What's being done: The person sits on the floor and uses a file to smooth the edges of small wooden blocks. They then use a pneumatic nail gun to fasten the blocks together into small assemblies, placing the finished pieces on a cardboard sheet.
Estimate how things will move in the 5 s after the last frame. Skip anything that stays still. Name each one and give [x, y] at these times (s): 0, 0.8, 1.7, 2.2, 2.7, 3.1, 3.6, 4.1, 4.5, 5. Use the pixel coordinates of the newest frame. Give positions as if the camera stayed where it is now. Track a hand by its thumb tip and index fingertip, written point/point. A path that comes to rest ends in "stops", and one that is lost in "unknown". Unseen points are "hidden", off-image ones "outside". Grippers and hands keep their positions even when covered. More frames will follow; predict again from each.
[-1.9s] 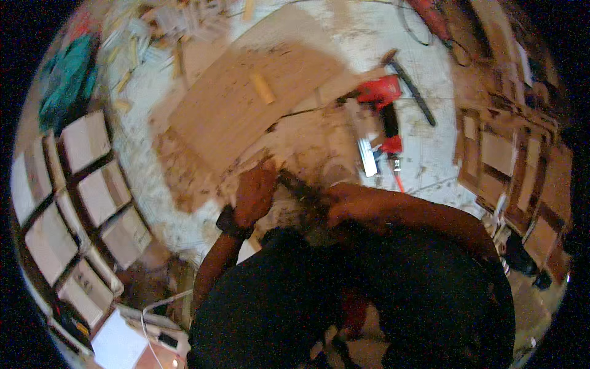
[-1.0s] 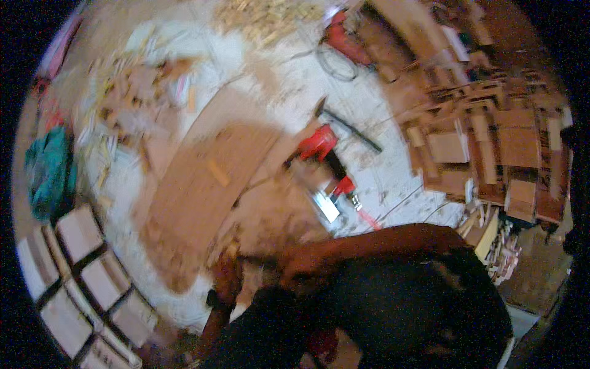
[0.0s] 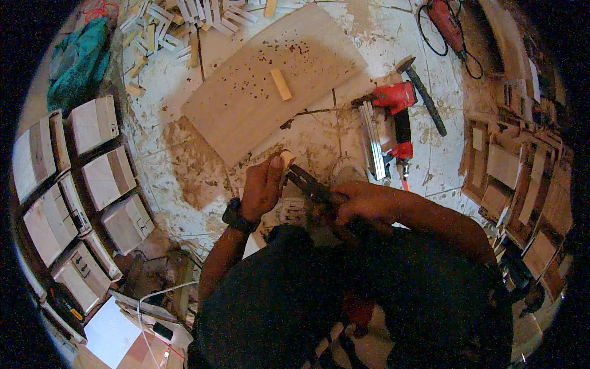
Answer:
left hand: [280, 160]/[284, 166] [275, 155]/[282, 164] [287, 163]/[288, 168] [276, 148]/[281, 156] [281, 167]/[285, 163] [279, 166]/[279, 160] [286, 169]/[283, 168] [286, 157]/[282, 175] [287, 161]/[278, 172] [289, 164]/[280, 174]
right hand: [344, 226]/[326, 217] [342, 220]/[329, 220] [333, 231]/[322, 233] [330, 216]/[319, 210] [347, 234]/[324, 217] [339, 237]/[316, 223] [345, 229]/[327, 222] [343, 223]/[324, 210] [337, 218]/[320, 199] [341, 219]/[333, 208]

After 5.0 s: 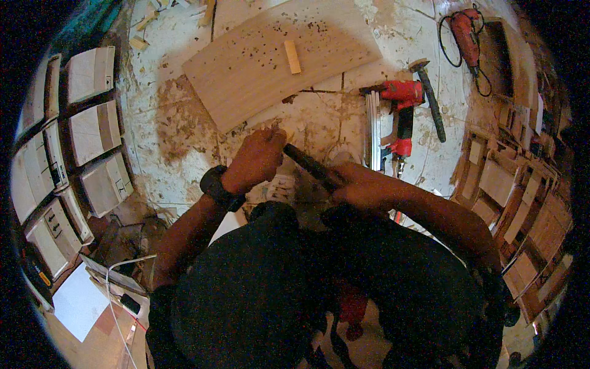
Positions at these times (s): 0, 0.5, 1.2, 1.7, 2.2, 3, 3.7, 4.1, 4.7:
pliers with brown handles: [330, 181] [339, 176] [395, 104] [388, 100] [427, 92] [390, 94] [373, 90] [373, 87] [379, 107]
small wooden block assembly: [289, 138] [289, 138] outside outside hidden outside outside outside outside
left hand: [287, 138]/[275, 148] [290, 146]/[284, 139] outside unknown
right hand: [333, 203]/[325, 192] [340, 194]/[336, 176] [401, 162]/[375, 90] [396, 160]/[382, 86] [430, 149]/[413, 82] [388, 144]/[368, 67] [371, 139]/[361, 82] [369, 131]/[357, 68] [385, 163]/[360, 101]

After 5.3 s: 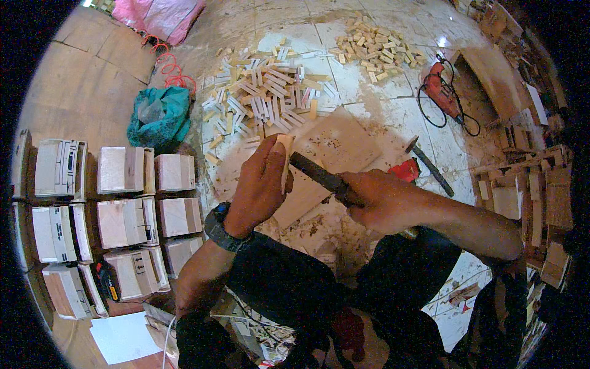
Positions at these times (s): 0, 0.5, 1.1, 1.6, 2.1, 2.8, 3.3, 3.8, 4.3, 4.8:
small wooden block assembly: [285, 158] [283, 160] [286, 157] [290, 157] [289, 158] [293, 162] [292, 166] [298, 164] stops
left hand: [289, 168]/[286, 134] [288, 159]/[292, 146] [281, 140]/[298, 140] [285, 142]/[296, 141] [291, 174]/[290, 142] [297, 183]/[294, 150] [297, 189]/[293, 154] [294, 191]/[293, 157] [295, 187]/[292, 150] [299, 182]/[297, 148]

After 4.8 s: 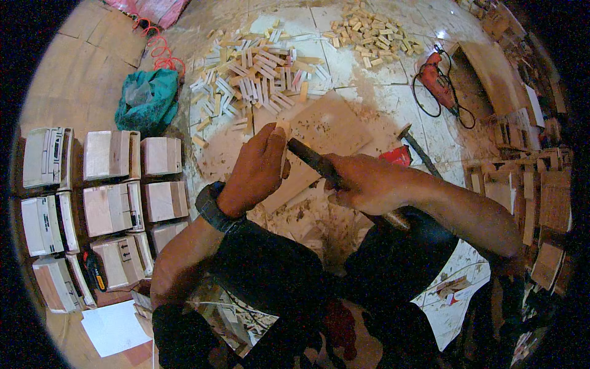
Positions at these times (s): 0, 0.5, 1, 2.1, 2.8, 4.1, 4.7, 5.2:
pliers with brown handles: [335, 178] [335, 178] [334, 177] [339, 179] [338, 179] [333, 148] [342, 159] [336, 172]
small wooden block assembly: [283, 142] [282, 144] [281, 142] [290, 139] [281, 137] [273, 153] [277, 150] [260, 127]
left hand: [285, 165]/[284, 130] [286, 151]/[284, 126] [282, 159]/[285, 124] [288, 136]/[290, 130] [283, 156]/[281, 129] [278, 139]/[290, 144] [280, 146]/[288, 141] [246, 105]/[272, 102]
right hand: [335, 197]/[325, 173] [342, 194]/[333, 169] [342, 194]/[333, 170] [344, 219]/[341, 204] [349, 203]/[339, 179] [348, 160]/[338, 130] [355, 166]/[332, 135] [339, 195]/[335, 180]

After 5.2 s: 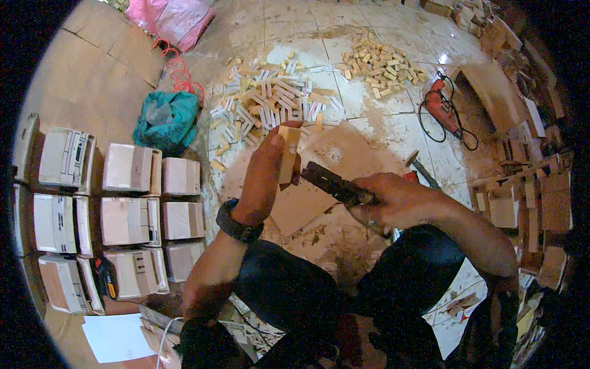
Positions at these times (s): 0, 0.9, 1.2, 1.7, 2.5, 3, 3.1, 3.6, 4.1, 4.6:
pliers with brown handles: [354, 195] [378, 212] [377, 209] [378, 206] [424, 151] [452, 227] [452, 238] [448, 239] [443, 243] [443, 243]
small wooden block assembly: [289, 153] [325, 167] [321, 166] [318, 164] [289, 152] [265, 154] [268, 160] [324, 190] [319, 190] [307, 194]
dark-handled hammer: [425, 173] [425, 173] [425, 173] [425, 173] [425, 173] [425, 173] [425, 173] [425, 173] [427, 173] [337, 203]
left hand: [278, 133]/[299, 131] [322, 156]/[331, 170] [319, 150]/[329, 166] [325, 173]/[324, 166] [289, 146]/[297, 140] [267, 152]/[276, 143] [267, 151]/[275, 143] [326, 180]/[333, 182] [324, 197]/[318, 180] [310, 197]/[309, 192]
right hand: [357, 215]/[353, 202] [370, 232]/[373, 228] [363, 228]/[362, 224] [361, 227]/[363, 227] [397, 146]/[391, 141] [439, 232]/[447, 225] [441, 243]/[449, 238] [440, 246]/[452, 236] [433, 185]/[434, 181] [352, 220]/[352, 205]

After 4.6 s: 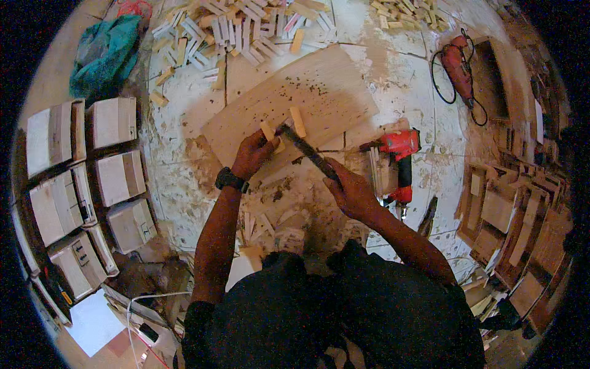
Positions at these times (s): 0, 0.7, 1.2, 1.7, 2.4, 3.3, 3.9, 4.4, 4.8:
pliers with brown handles: [428, 218] [428, 218] [428, 218] [428, 218] [428, 218] [428, 218] [428, 218] [435, 230] [384, 218]
small wooden block assembly: [271, 135] [258, 131] [261, 145] [266, 147] [269, 149] [268, 148] [297, 173] [324, 178] [323, 173]
dark-handled hammer: [312, 155] [297, 162] [303, 157] [305, 166] [311, 155] [376, 146] [433, 173] stops
left hand: [275, 141]/[274, 132] [252, 140]/[252, 125] [256, 134]/[251, 142] [261, 133]/[258, 135] [261, 140]/[259, 137] [264, 141]/[262, 147] [305, 180]/[303, 167] [321, 159]/[335, 173] [321, 156]/[330, 165]
right hand: [330, 181]/[331, 159] [316, 187]/[314, 166] [318, 188]/[317, 164] [323, 188]/[324, 170] [329, 189]/[329, 163] [376, 177]/[381, 163] [434, 191]/[443, 184] [426, 227]/[429, 224] [380, 239]/[367, 215]

